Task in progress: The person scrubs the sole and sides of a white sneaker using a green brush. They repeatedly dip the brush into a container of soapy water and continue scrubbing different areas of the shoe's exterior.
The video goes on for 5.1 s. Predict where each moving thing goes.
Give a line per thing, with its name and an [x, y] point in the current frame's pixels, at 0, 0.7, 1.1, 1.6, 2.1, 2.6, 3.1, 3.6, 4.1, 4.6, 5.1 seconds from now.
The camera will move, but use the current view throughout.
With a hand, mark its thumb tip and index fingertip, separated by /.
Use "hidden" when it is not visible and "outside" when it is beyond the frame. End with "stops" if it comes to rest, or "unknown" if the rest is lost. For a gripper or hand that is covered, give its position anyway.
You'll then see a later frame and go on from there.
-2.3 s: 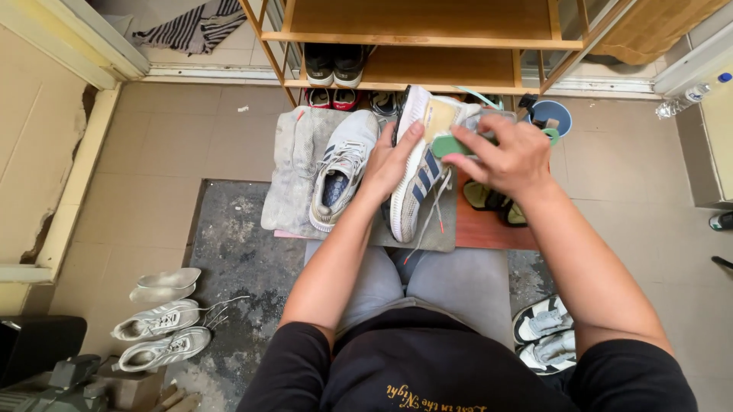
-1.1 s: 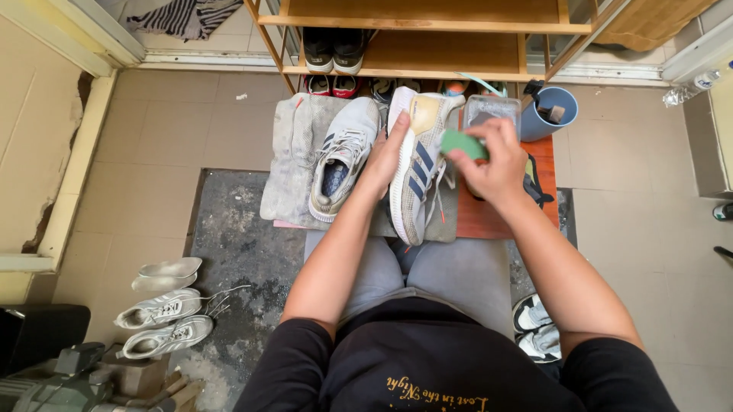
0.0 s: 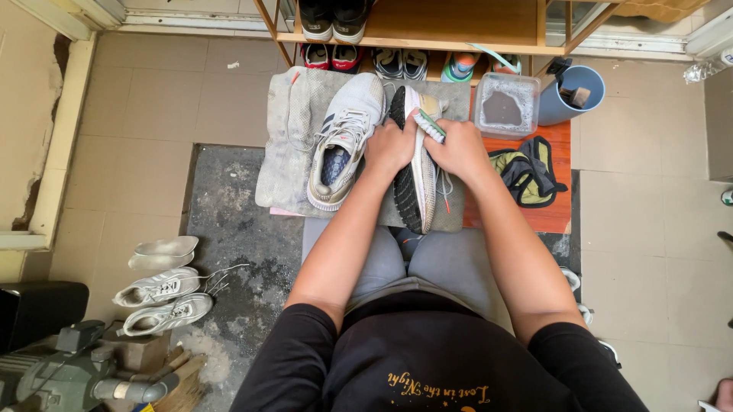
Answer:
green scrub brush: [433, 128] [478, 125] [481, 132] [453, 121] [454, 124] [453, 128] [449, 131] [442, 146] [438, 150] [444, 148] [449, 145]
left hand: [413, 112]/[392, 127] [418, 110]/[393, 129] [432, 162]/[396, 115] [437, 170]/[400, 117] stops
right hand: [427, 138]/[435, 138] [447, 137]/[450, 134] [448, 147]/[474, 133] [426, 141]/[444, 136] [428, 142]/[442, 139] [424, 143]/[440, 142] [425, 140]/[428, 126] [422, 139]/[427, 143] [423, 141]/[427, 143] stops

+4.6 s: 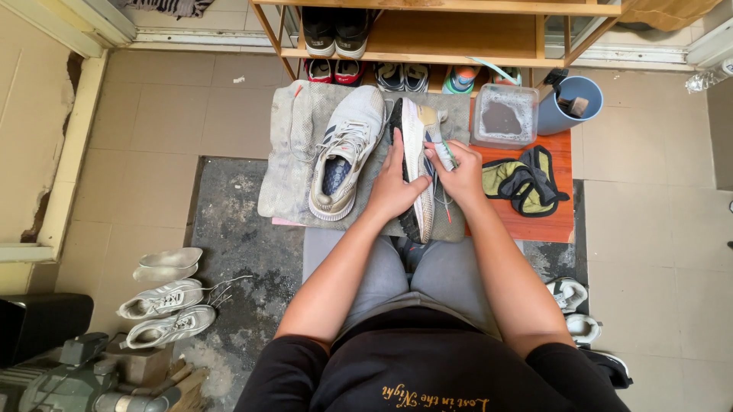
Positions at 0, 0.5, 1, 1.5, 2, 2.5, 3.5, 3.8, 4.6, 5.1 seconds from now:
green scrub brush: [444, 156] [449, 152] [448, 150] [451, 149] [443, 148] [453, 146] [427, 156] [455, 146] [455, 136] [446, 151]
right hand: [427, 150]/[426, 147] [426, 153]/[427, 146] [427, 149]/[427, 147] [431, 153]/[432, 145] [428, 148]/[427, 147] [435, 157]/[438, 155] [442, 168]/[443, 160] [442, 159]/[452, 157] [438, 152]/[441, 148] [434, 158]/[437, 158]

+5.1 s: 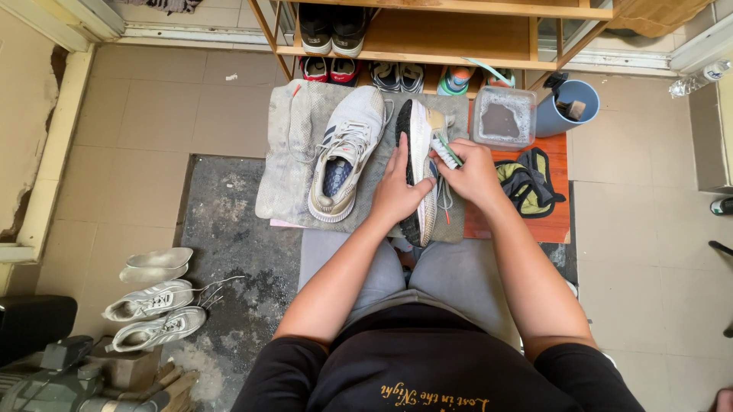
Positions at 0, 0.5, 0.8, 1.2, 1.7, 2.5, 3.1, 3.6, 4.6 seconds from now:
white sneaker with navy stripes: [420, 169] [421, 169] [421, 170] [421, 170] [422, 169] [422, 169] [405, 176] stops
green scrub brush: [447, 153] [453, 145] [453, 148] [454, 149] [463, 151] [457, 146] [430, 179] [446, 152] [418, 190]
left hand: [434, 181]/[403, 133] [434, 182]/[403, 133] [435, 182]/[403, 133] [435, 182]/[403, 133] [435, 183]/[404, 134] [432, 183]/[401, 133] [401, 203]/[403, 148] [406, 221]/[405, 146] [408, 228]/[411, 151]
right hand: [435, 160]/[438, 160] [437, 156]/[436, 152] [434, 159]/[433, 154] [435, 160]/[434, 154] [441, 159]/[438, 154] [452, 154]/[456, 140] [412, 190]/[420, 169] [423, 162]/[437, 149] [413, 198]/[404, 175]

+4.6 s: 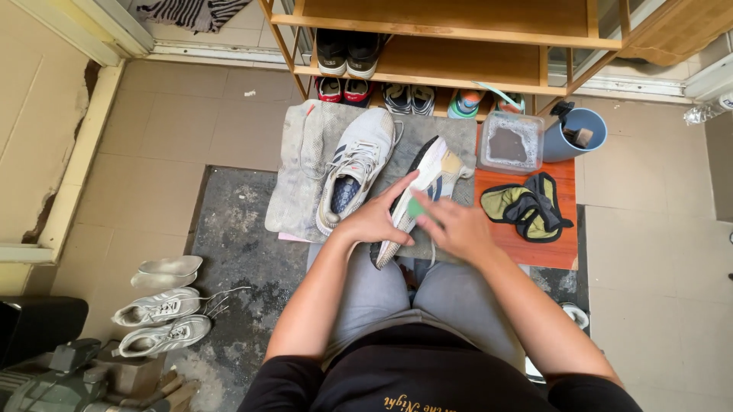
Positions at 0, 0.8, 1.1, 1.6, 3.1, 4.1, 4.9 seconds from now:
green scrub brush: [424, 211] [436, 185] [428, 197] [435, 181] [446, 165] [449, 168] [444, 182]
left hand: [412, 248]/[418, 173] [404, 240]/[414, 173] [407, 239]/[405, 168] [407, 241]/[403, 186] [405, 240]/[402, 183] stops
right hand: [419, 218]/[411, 195] [433, 196]/[432, 173] [424, 205]/[418, 181] [420, 193]/[407, 177] [435, 174]/[428, 154] [433, 179]/[425, 164] [436, 189]/[432, 166]

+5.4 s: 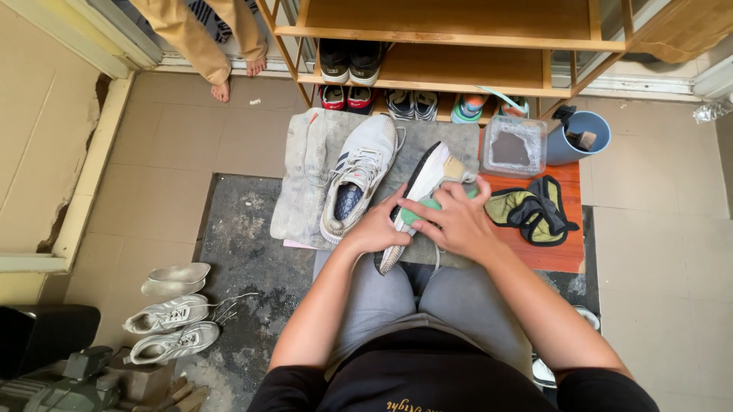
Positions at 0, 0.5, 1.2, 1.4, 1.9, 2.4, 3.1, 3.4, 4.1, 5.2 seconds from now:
green scrub brush: [428, 207] [465, 169] [524, 139] [517, 147] [497, 149] [427, 203] [418, 205] [408, 219] [407, 216] [429, 193]
left hand: [408, 244]/[405, 187] [411, 244]/[407, 188] [409, 244]/[404, 188] [410, 245]/[404, 189] [408, 245]/[405, 189] [411, 245]/[406, 187] [411, 247]/[404, 188] [406, 265]/[403, 195] [396, 260]/[399, 197] [398, 258]/[404, 191]
right hand: [415, 222]/[403, 205] [447, 176]/[447, 156] [520, 150]/[535, 147] [507, 157]/[530, 151] [511, 150]/[499, 154] [424, 199]/[427, 193] [401, 226]/[407, 202] [392, 251]/[405, 215] [388, 244]/[408, 206] [402, 210]/[426, 179]

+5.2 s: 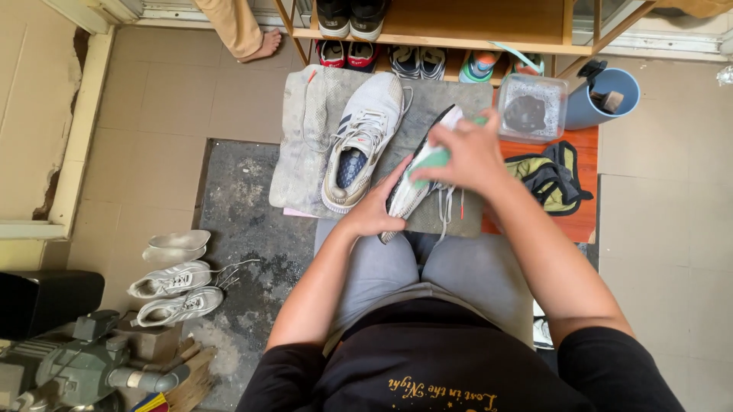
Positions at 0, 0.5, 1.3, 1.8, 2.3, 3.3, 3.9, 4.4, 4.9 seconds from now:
green scrub brush: [438, 159] [468, 124] [437, 165] [459, 137] [425, 189] [416, 205] [425, 192] [449, 140] [454, 143]
right hand: [409, 178]/[434, 144] [463, 122]/[459, 104] [431, 178]/[415, 151] [454, 149]/[451, 125] [421, 199]/[413, 174] [410, 216]/[396, 195] [401, 217]/[393, 209] [426, 156]/[424, 144] [431, 154]/[429, 140]

